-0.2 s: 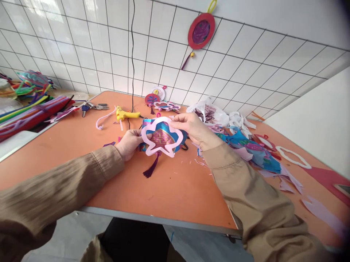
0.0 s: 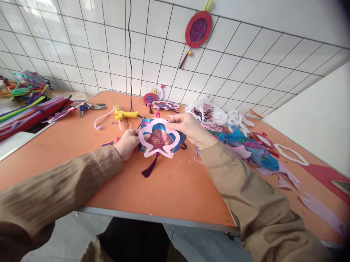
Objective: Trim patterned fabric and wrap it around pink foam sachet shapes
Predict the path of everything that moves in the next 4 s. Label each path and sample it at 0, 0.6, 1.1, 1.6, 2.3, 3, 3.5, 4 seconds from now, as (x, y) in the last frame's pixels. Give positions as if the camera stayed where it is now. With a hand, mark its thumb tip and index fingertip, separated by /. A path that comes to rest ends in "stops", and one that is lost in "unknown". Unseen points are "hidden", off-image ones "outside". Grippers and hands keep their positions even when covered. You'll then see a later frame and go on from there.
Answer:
left hand: (156, 134)/(148, 141) (158, 137)/(150, 143) (156, 136)/(151, 141) (157, 138)/(150, 142) (158, 131)/(152, 132) (157, 134)/(151, 134) (147, 119)/(151, 131) (154, 130)/(150, 137)
right hand: (163, 126)/(167, 127) (163, 126)/(167, 127) (164, 127)/(168, 126) (164, 128)/(164, 116) (160, 130)/(159, 118) (158, 130)/(162, 130) (159, 127)/(164, 130) (161, 126)/(165, 128)

